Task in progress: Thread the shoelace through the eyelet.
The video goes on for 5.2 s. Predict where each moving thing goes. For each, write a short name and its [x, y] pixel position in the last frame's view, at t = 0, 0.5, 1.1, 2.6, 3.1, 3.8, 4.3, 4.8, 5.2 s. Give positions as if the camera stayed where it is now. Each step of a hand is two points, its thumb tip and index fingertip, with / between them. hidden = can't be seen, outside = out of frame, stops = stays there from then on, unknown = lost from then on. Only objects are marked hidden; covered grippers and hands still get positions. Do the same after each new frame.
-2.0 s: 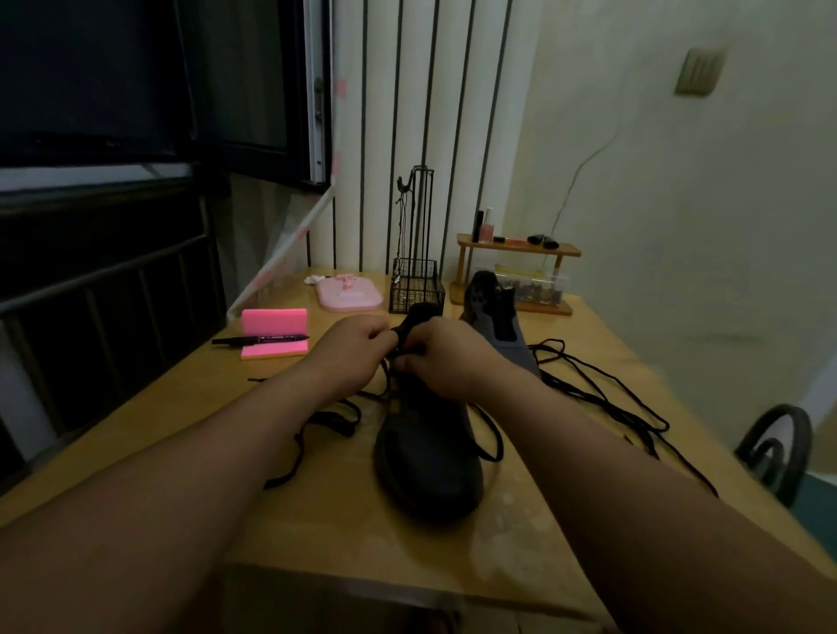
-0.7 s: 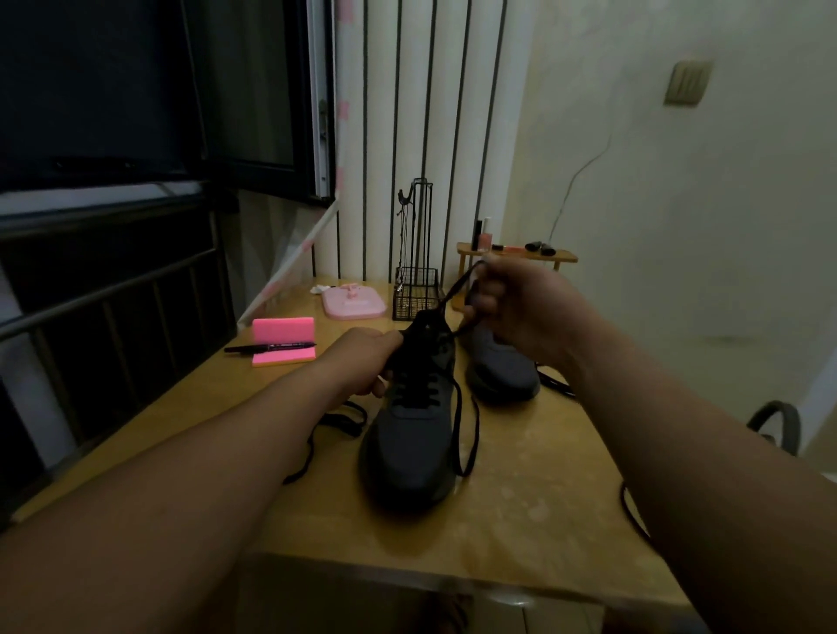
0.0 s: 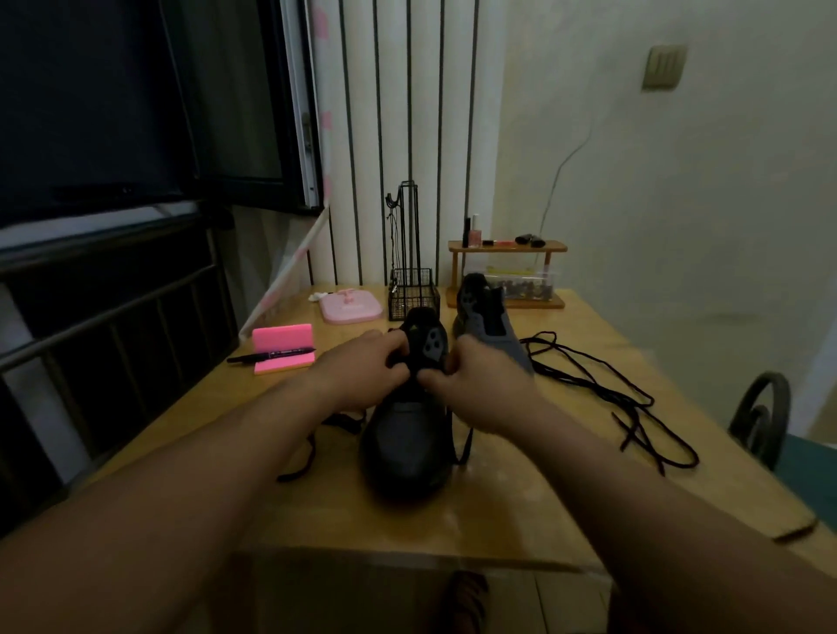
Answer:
black shoelace: [405, 383] [407, 380] [418, 377] [381, 383] [348, 381] [352, 401] [395, 392] [409, 387] [413, 381]
left hand: [408, 366]/[407, 361] [409, 364]/[410, 366] [423, 364]/[415, 368] [383, 343]/[381, 366] [341, 332]/[335, 348] [295, 369]/[287, 361] [392, 341]/[398, 352] [408, 362]/[401, 354] [415, 363]/[404, 353]
right hand: [420, 374]/[448, 363] [422, 364]/[441, 352] [447, 312]/[448, 298] [425, 382]/[457, 390] [427, 380]/[461, 384] [430, 367]/[453, 346] [422, 349]/[423, 353] [425, 360]/[430, 368] [421, 359]/[440, 373]

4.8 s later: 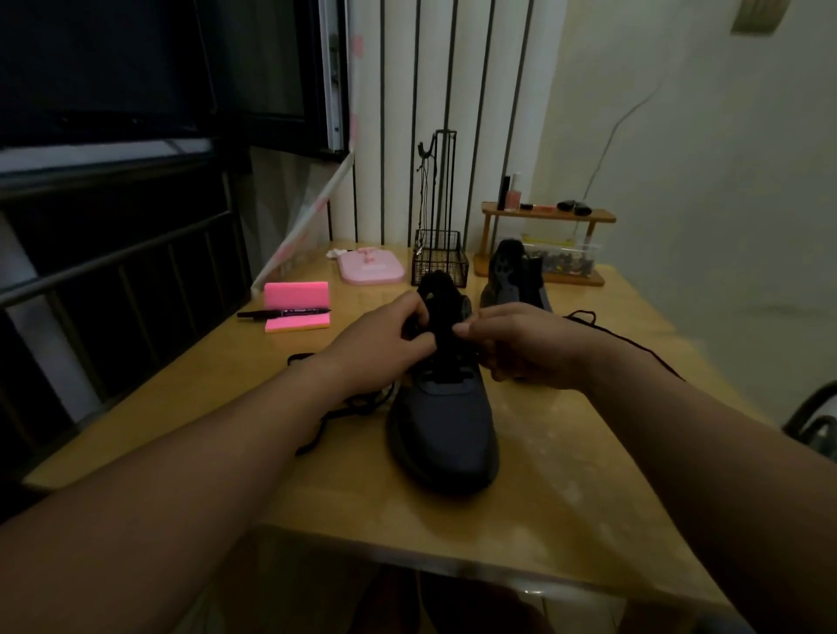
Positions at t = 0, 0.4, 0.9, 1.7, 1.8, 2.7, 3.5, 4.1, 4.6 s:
black shoelace: [434, 363] [440, 358] [462, 350] [443, 358] [442, 360] [440, 356] [439, 355] [444, 353] [446, 352]
left hand: [435, 335]/[427, 326] [443, 337]/[430, 325] [443, 340]/[435, 302] [444, 269]/[442, 255] [433, 323]/[414, 322] [425, 311]/[424, 307] [425, 313]/[446, 287] [434, 294]/[444, 286] [432, 327]/[447, 322]
right hand: [455, 335]/[459, 345] [451, 333]/[471, 352] [499, 303]/[493, 320] [515, 337]/[516, 350] [526, 359]/[525, 353] [475, 298]/[480, 305] [482, 304]/[474, 286] [484, 314]/[486, 325] [476, 326]/[451, 313]

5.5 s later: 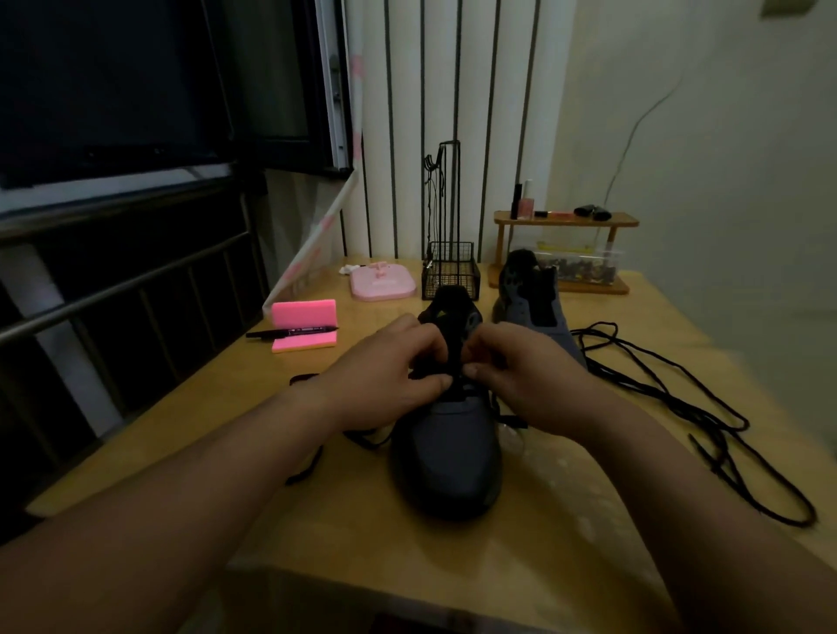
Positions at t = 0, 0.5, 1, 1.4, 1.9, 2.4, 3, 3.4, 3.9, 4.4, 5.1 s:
black shoelace: [452, 382] [452, 380] [447, 379] [451, 379] [446, 378] [447, 377] [446, 377] [450, 378] [452, 376] [451, 376] [424, 385]
left hand: [447, 380]/[447, 363] [457, 397]/[448, 354] [454, 397]/[442, 349] [453, 398]/[438, 347] [454, 399]/[439, 345] [453, 397]/[437, 343] [453, 397]/[439, 345] [453, 397]/[439, 344] [454, 397]/[439, 343] [454, 398]/[440, 344] [435, 394]/[410, 384]
right hand: [467, 364]/[467, 362] [466, 363]/[457, 363] [459, 364]/[460, 361] [478, 349]/[475, 375] [468, 361]/[477, 380] [470, 346]/[482, 368] [480, 323]/[472, 345] [451, 358]/[479, 378] [462, 350]/[482, 372] [477, 339]/[496, 359] [427, 358]/[440, 340]

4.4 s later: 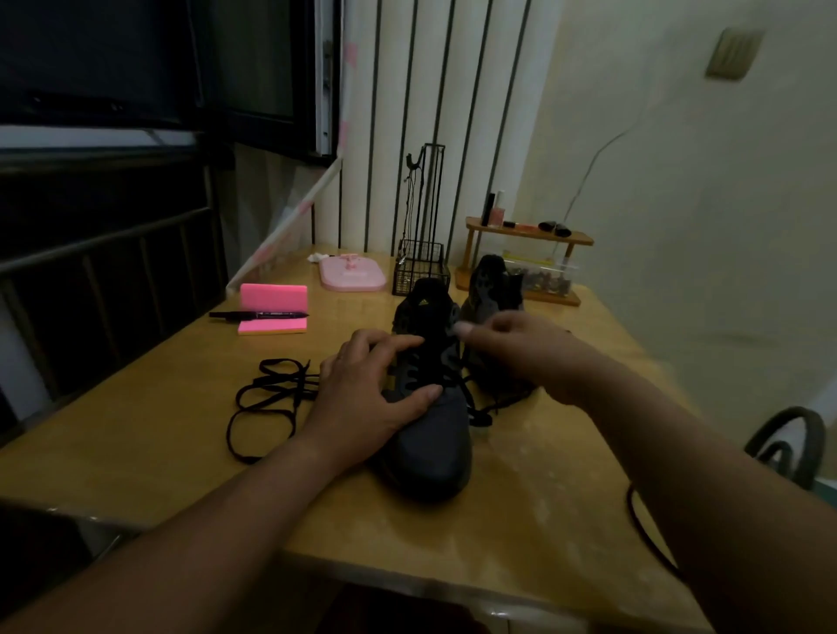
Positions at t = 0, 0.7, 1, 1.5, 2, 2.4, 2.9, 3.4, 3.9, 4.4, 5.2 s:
black shoelace: [429, 366] [403, 372] [406, 370] [418, 378] [406, 373] [405, 368] [405, 373] [400, 372] [396, 370] [403, 376] [410, 352]
left hand: [433, 386]/[421, 335] [414, 381]/[389, 371] [420, 386]/[391, 382] [437, 338]/[407, 372] [379, 363]/[375, 365] [401, 327]/[401, 346] [413, 345]/[396, 368] [409, 331]/[399, 353] [404, 331]/[401, 352] [374, 337]/[349, 323] [371, 303]/[384, 279]
right hand: [457, 332]/[471, 352] [408, 347]/[421, 331] [401, 349]/[417, 358] [436, 372]/[427, 381] [437, 317]/[438, 309] [433, 323]/[434, 313] [429, 325]/[430, 315] [428, 324]/[429, 315] [430, 324]/[430, 316] [463, 301]/[462, 305] [491, 304]/[484, 278]

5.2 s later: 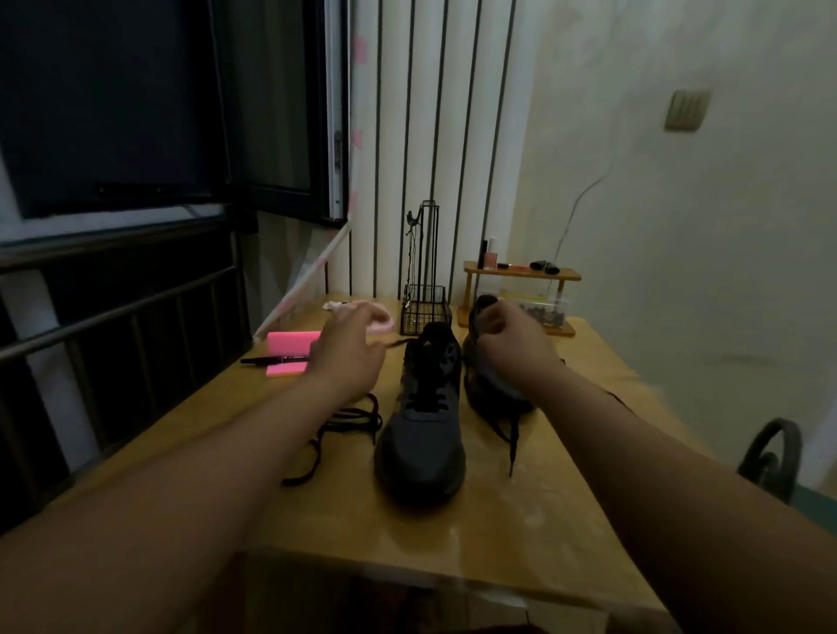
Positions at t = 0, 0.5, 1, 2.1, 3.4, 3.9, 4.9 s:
black shoelace: [416, 383] [423, 400] [425, 403] [428, 396] [431, 399] stops
left hand: [381, 342]/[391, 322] [419, 403]/[428, 384] [425, 416]/[427, 387] [431, 412]/[411, 364] [430, 409]/[407, 374] stops
right hand: [482, 338]/[475, 317] [447, 393]/[438, 391] [434, 393]/[433, 408] [460, 375]/[471, 407] [442, 396]/[462, 415] [443, 391]/[460, 413] [484, 382]/[498, 396]

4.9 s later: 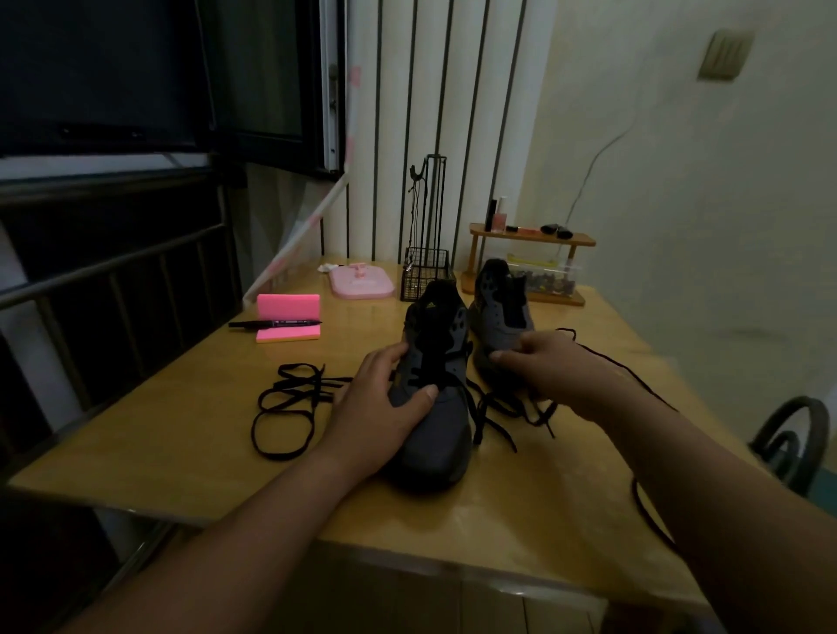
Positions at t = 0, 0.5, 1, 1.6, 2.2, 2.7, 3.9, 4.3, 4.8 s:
black shoelace: [438, 373] [428, 374] [419, 370] [423, 372] [427, 369] [392, 377] [399, 373] [375, 364] [374, 362]
left hand: [434, 385]/[410, 343] [418, 366]/[432, 359] [418, 340]/[418, 346] [418, 370]/[426, 364] [430, 368]/[422, 362] [407, 353]/[396, 368] [420, 349]/[385, 338] [358, 319]/[367, 322] [354, 306]/[362, 311]
right hand: [494, 354]/[508, 369] [442, 355]/[466, 362] [439, 366]/[434, 380] [445, 364]/[441, 389] [442, 367]/[441, 391] [441, 370]/[443, 390] [441, 373]/[464, 407] [439, 374]/[465, 407] [437, 377]/[472, 408]

